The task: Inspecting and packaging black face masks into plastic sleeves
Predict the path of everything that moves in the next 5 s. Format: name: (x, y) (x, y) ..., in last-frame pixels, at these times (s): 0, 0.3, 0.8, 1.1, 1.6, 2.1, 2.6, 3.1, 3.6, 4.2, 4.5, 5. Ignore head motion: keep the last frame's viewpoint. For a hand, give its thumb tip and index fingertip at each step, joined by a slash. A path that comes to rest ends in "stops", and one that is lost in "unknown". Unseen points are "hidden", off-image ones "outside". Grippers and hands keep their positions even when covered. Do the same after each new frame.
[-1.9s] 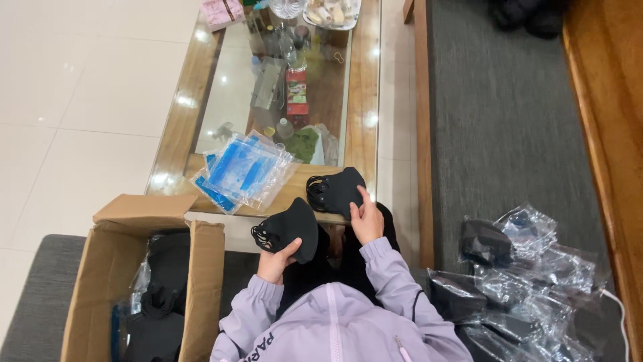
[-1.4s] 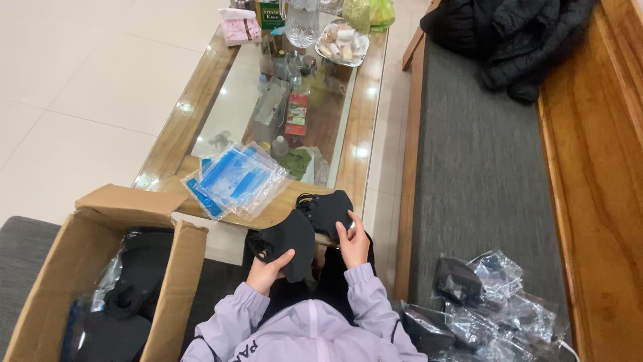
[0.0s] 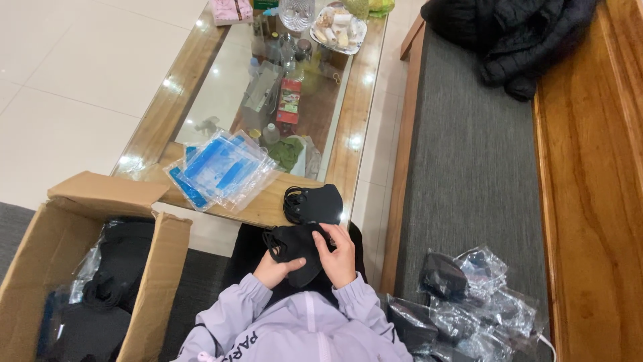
bunch of black face masks: (297, 250) (280, 231) (255, 236) (252, 226) (263, 228) (281, 230) (289, 235) (294, 239) (297, 249) (275, 232) (275, 234) (245, 224)
black face mask: hidden (300, 228) (298, 216) (316, 203) (315, 204) (320, 203) (320, 203) (320, 203) (320, 203) (320, 203) (320, 203) hidden
black face mask: hidden hidden hidden hidden hidden hidden hidden hidden hidden (293, 227) (294, 224) (314, 203)
left hand: (309, 255)/(304, 246) (303, 242)/(292, 236) (275, 241)/(262, 232) (269, 235)/(252, 225) (280, 236)/(263, 228) (293, 239)/(283, 230) (299, 242)/(289, 232) (304, 247)/(300, 235) (306, 256)/(305, 243) (295, 241)/(287, 235) (300, 246)/(289, 235) (264, 232)/(249, 224)
right hand: (315, 232)/(316, 225) (309, 242)/(309, 235) (316, 233)/(316, 227) (332, 223)/(334, 222) (330, 225)/(340, 216) (324, 226)/(331, 211) (324, 223)/(324, 211) (314, 237)/(320, 214) (319, 229)/(320, 223) (302, 242)/(301, 239) (307, 241)/(304, 237) (324, 228)/(323, 223)

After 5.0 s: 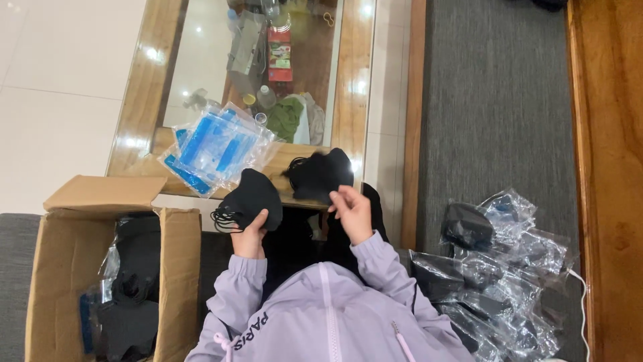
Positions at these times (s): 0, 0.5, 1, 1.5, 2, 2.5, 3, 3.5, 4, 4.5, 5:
bunch of black face masks: (250, 202) (262, 203) (274, 205) (278, 206) (296, 210) (304, 220) (304, 224) (282, 209) (257, 202) (263, 204) (268, 204)
black face mask: hidden hidden hidden hidden hidden hidden hidden (301, 202) (322, 175) stops
left hand: (272, 207)/(255, 200) (283, 210)/(262, 202) (292, 215)/(275, 204) (294, 215)/(280, 204) (314, 220)/(304, 212) (318, 232)/(311, 224) (317, 230)/(310, 223) (309, 219)/(297, 212) (277, 212)/(260, 209) (286, 213)/(269, 209) (290, 215)/(273, 209)
right hand: (333, 195)/(332, 190) (342, 192)/(344, 187) (338, 194)/(343, 180) (339, 193)/(343, 180) (320, 208)/(322, 184) (318, 203)/(321, 181) (320, 202)/(320, 197) (311, 214)/(309, 212) (336, 192)/(340, 186) (342, 191)/(351, 181) (324, 199)/(320, 177)

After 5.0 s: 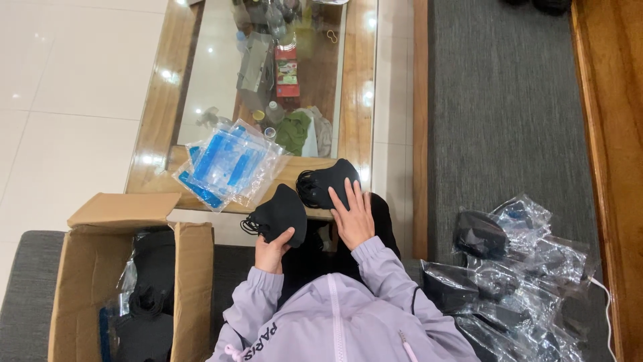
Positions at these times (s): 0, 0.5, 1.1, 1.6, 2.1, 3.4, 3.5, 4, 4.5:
bunch of black face masks: (278, 215) (283, 216) (306, 224) (314, 234) (311, 234) (277, 215) (278, 216) (286, 218) (298, 220)
left hand: (300, 225)/(283, 219) (301, 225)/(286, 222) (322, 237)/(313, 232) (322, 248)/(317, 241) (320, 243)/(315, 238) (293, 223)/(282, 220) (294, 224)/(284, 222) (302, 228)/(290, 222) (309, 228)/(301, 223)
right hand: (333, 208)/(329, 187) (328, 209)/(329, 188) (325, 220)/(329, 193) (327, 212)/(326, 198) (325, 216)/(327, 211) (353, 196)/(356, 189) (353, 197)/(357, 188) (344, 203)/(349, 186) (337, 203)/(333, 192)

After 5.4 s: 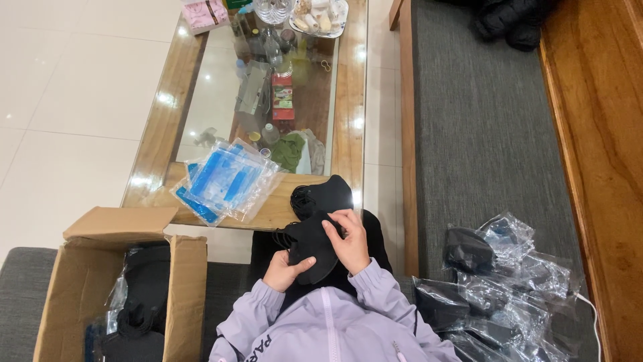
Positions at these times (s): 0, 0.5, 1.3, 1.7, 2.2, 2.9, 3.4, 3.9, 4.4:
bunch of black face masks: (310, 246) (305, 244) (281, 233) (265, 230) (272, 230) (281, 231) (295, 232) (305, 241) (308, 250)
black face mask: hidden hidden (294, 229) (327, 197) stops
left hand: (320, 255)/(315, 257) (312, 250)/(307, 252) (291, 244)/(286, 241) (277, 238)/(270, 236) (283, 240)/(277, 236) (295, 241)/(285, 235) (307, 243)/(301, 240) (312, 253)/(307, 251) (316, 256)/(309, 257)
right hand: (324, 223)/(325, 216) (321, 225)/(323, 221) (316, 228)/(312, 223) (342, 210)/(344, 206) (345, 211)/(350, 202) (338, 215)/(346, 197) (311, 230)/(316, 209) (320, 228)/(324, 205) (319, 223)/(321, 221)

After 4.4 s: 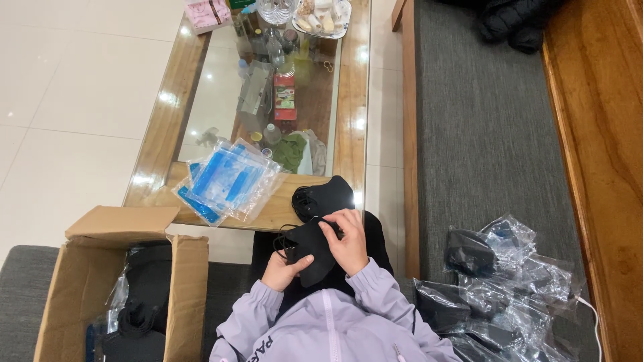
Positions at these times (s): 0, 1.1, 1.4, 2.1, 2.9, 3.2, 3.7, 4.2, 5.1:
bunch of black face masks: (309, 249) (281, 239) (263, 229) (277, 231) (292, 236) (296, 240) (297, 245) (288, 253) hidden
black face mask: hidden (297, 226) (327, 198) (329, 199) (327, 201) (327, 201) (327, 201) (327, 201) hidden
left hand: (317, 255)/(310, 257) (293, 245)/(285, 239) (276, 240)/(267, 237) (288, 242)/(279, 239) (298, 247)/(297, 249) (302, 248)/(299, 271) (303, 255)/(299, 274) (297, 262)/(297, 269) (289, 273)/(292, 265)
right hand: (321, 223)/(322, 221) (318, 226)/(317, 220) (342, 211)/(347, 203) (347, 212)/(355, 197) (344, 211)/(348, 195) (344, 210)/(348, 194) (324, 235)/(315, 229) (306, 259)/(304, 256) (342, 206)/(352, 198)

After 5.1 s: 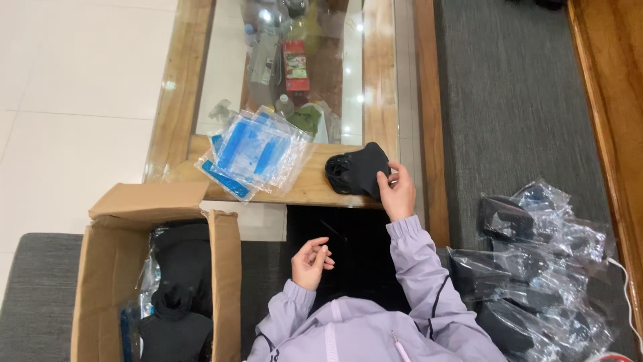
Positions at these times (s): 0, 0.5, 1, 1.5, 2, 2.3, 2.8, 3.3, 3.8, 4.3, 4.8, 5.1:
stack of black face masks: (359, 171) (361, 170) (358, 178) (365, 183) (363, 182) (361, 182) (364, 181) (364, 181) (368, 184) (366, 186) (365, 205) (357, 209)
left hand: (325, 247)/(327, 238) (324, 247)/(326, 240) (345, 216)/(336, 195) (372, 198)/(374, 167) (367, 197)/(369, 166) (362, 195)/(366, 164) (362, 195)/(377, 167) (366, 195)/(374, 165) (367, 199)/(379, 168) (367, 199)/(380, 168) (382, 211)/(336, 183) (360, 211)/(345, 194)
right hand: (379, 175)/(388, 165) (369, 180)/(396, 163) (365, 192)/(380, 175) (374, 198)/(382, 182) (383, 193)/(387, 170) (381, 192)/(385, 171) (383, 193)/(385, 176) (381, 193)/(385, 173) (383, 198)/(389, 174) (384, 197)/(386, 175) (378, 212)/(377, 198) (368, 217)/(367, 198)

